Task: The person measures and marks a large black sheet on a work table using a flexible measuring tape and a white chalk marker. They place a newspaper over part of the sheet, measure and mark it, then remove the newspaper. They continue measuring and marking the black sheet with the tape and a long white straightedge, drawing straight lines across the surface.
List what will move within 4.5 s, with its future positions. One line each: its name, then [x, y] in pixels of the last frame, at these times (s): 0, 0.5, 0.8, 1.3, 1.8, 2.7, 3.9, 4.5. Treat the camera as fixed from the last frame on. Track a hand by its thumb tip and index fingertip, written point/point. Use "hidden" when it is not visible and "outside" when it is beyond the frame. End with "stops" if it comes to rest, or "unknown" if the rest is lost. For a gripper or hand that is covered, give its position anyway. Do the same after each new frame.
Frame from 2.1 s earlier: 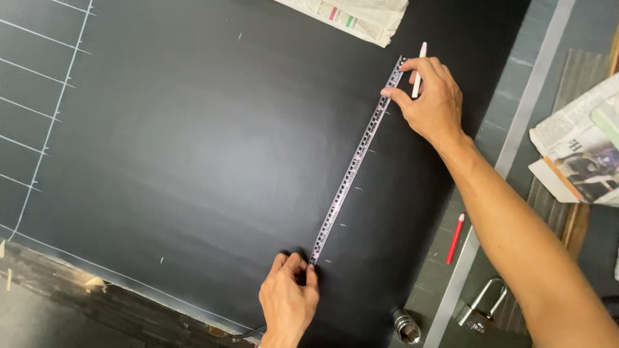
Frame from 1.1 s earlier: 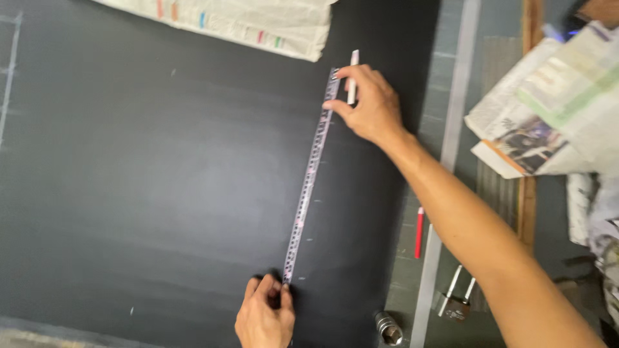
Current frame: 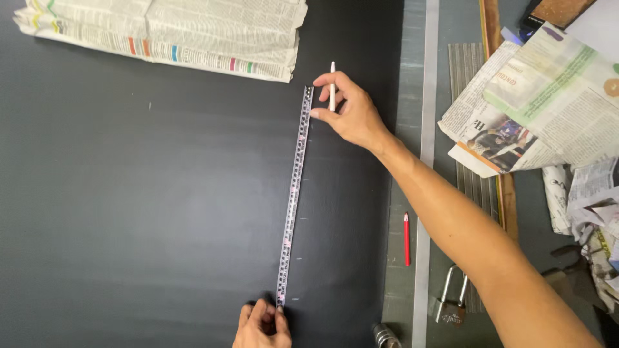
measuring tape with black case: [294, 197] [295, 205] [294, 206] [295, 205] [295, 205] [292, 210] [293, 203] [301, 193]
white chalk marker pencil: [333, 87] [333, 74] [336, 88] [332, 90] [332, 91] [330, 96] [308, 138] [387, 114]
left hand: [279, 311]/[275, 319] [277, 321]/[274, 327] [276, 327]/[274, 330] [277, 327]/[275, 332] [278, 328]/[275, 334] [277, 330]/[273, 335] [278, 320]/[275, 329] [275, 309]/[271, 319]
right hand: [314, 116]/[317, 89] [327, 76]/[320, 83] [327, 91]/[325, 91] [322, 93]/[322, 95] [321, 93]/[322, 96] [319, 99]/[322, 100] [307, 146]/[296, 132] [379, 106]/[372, 94]

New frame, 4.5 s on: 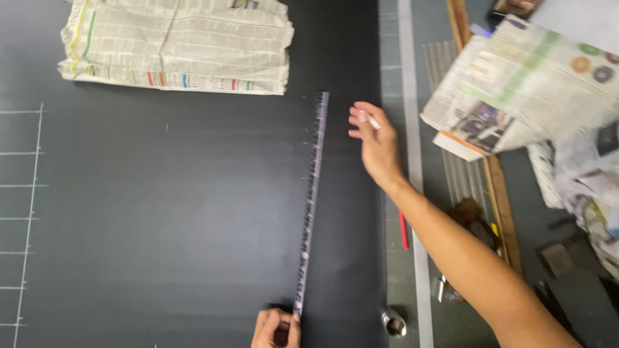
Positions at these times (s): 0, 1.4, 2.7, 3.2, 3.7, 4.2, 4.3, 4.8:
measuring tape with black case: [310, 205] [458, 326] stops
white chalk marker pencil: [370, 120] [437, 334] outside outside outside outside outside outside
long white straightedge: [415, 174] [415, 174] [266, 226] [258, 264] [265, 236] [268, 219] [265, 216] [268, 210]
left hand: [295, 317]/[292, 326] [371, 226]/[370, 211] [249, 176]/[244, 150] [275, 200]/[267, 170] [277, 202]/[278, 170] [278, 200]/[281, 168] [278, 199]/[280, 167] [286, 224]/[281, 162]
right hand: [361, 115]/[354, 105] [406, 327]/[426, 316] outside outside outside outside stops

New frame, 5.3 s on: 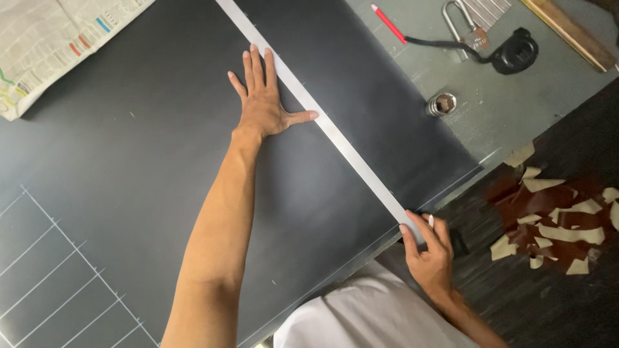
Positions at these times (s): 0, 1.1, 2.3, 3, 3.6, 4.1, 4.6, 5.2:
white chalk marker pencil: [431, 223] [437, 205] [274, 42] [382, 159] [421, 165] [293, 217] [265, 259] [286, 268]
long white straightedge: [305, 100] [283, 72] [272, 74] [274, 55] [281, 89] stops
left hand: [319, 121]/[262, 47] [313, 115]/[251, 34] [312, 121]/[258, 46] [320, 113]/[266, 34] [380, 137]/[377, 123] [294, 221]/[291, 190] [269, 281]/[252, 252] [279, 285]/[282, 264]
right hand: [402, 224]/[409, 208] [415, 216]/[412, 201] [272, 38]/[269, 33] [383, 153]/[374, 145] [435, 181]/[429, 169] [324, 213]/[317, 206] [270, 260]/[267, 254] [297, 267]/[292, 261]

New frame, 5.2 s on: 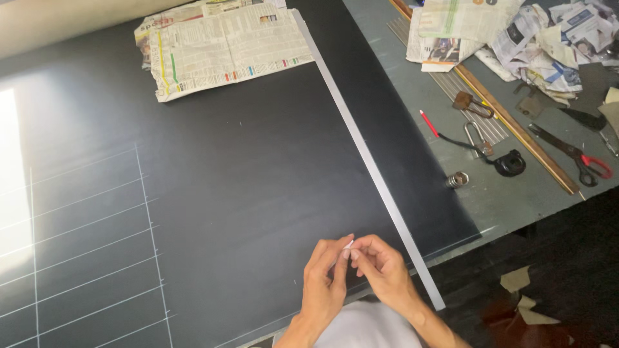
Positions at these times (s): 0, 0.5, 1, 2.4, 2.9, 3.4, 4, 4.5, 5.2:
white chalk marker pencil: [348, 247] [366, 241] [377, 248] [389, 259] [399, 255] [417, 260] [428, 257] [434, 262] [436, 250]
thin white paper strip of pencil wrapper: hidden hidden hidden hidden [390, 252] [397, 249] [395, 243] [393, 244] [387, 236]
left hand: [345, 252]/[352, 237] [361, 244]/[371, 237] [376, 251]/[379, 243] [376, 248]/[379, 245] [382, 253]/[383, 251] [378, 251]/[379, 250] [365, 244]/[366, 243] [355, 241]/[355, 239] [338, 236]/[338, 235]
right hand: [354, 254]/[349, 250] [370, 253]/[368, 250] [382, 255]/[373, 249] [394, 264]/[384, 253] [397, 258]/[395, 243] [418, 251]/[412, 244] [434, 244]/[424, 241] [434, 251]/[432, 245] [444, 239]/[436, 239]

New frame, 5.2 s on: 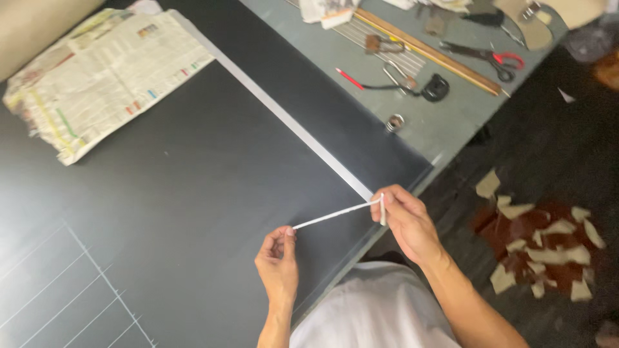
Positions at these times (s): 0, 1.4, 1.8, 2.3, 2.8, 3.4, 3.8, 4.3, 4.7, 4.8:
white chalk marker pencil: [382, 210] [314, 183] [311, 187] [307, 207] [319, 208] [306, 232] [303, 215] [439, 195] [449, 197] [455, 190]
long white straightedge: [291, 125] [291, 125] [291, 125] [291, 125] [291, 125] [291, 125] [291, 125] [320, 108] [327, 105] [324, 94]
thin white paper strip of pencil wrapper: [336, 214] [274, 231] [280, 192] [281, 225] [284, 232] [267, 242] [214, 273] hidden hidden hidden
left hand: [291, 230]/[293, 229] [238, 291]/[239, 289] [240, 311]/[242, 310] [299, 233]/[297, 228] [282, 251]/[281, 248] [254, 264]/[252, 262] [226, 279]/[224, 278] unknown
right hand: [385, 197]/[379, 200] [313, 177]/[310, 180] [304, 187]/[299, 189] [307, 212]/[299, 204] [315, 213]/[316, 203] [303, 219]/[297, 224] [299, 218]/[290, 220] [414, 204]/[432, 191] [429, 204]/[438, 195] [428, 196]/[439, 194]

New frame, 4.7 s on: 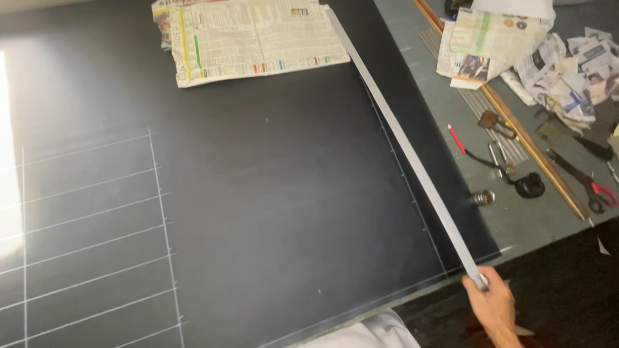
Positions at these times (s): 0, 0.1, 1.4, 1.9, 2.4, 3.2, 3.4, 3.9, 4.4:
long white straightedge: [404, 145] [408, 134] [258, 116] [255, 110] [255, 112] [249, 102] [251, 103] [255, 110] [252, 104]
right hand: [462, 278]/[471, 273] [467, 270]/[477, 273] [364, 97]/[363, 89] [363, 96]/[361, 92] [366, 98]/[363, 94] [360, 85]/[356, 78] [362, 87]/[358, 80] [368, 97]/[365, 92] [364, 86]/[361, 79]

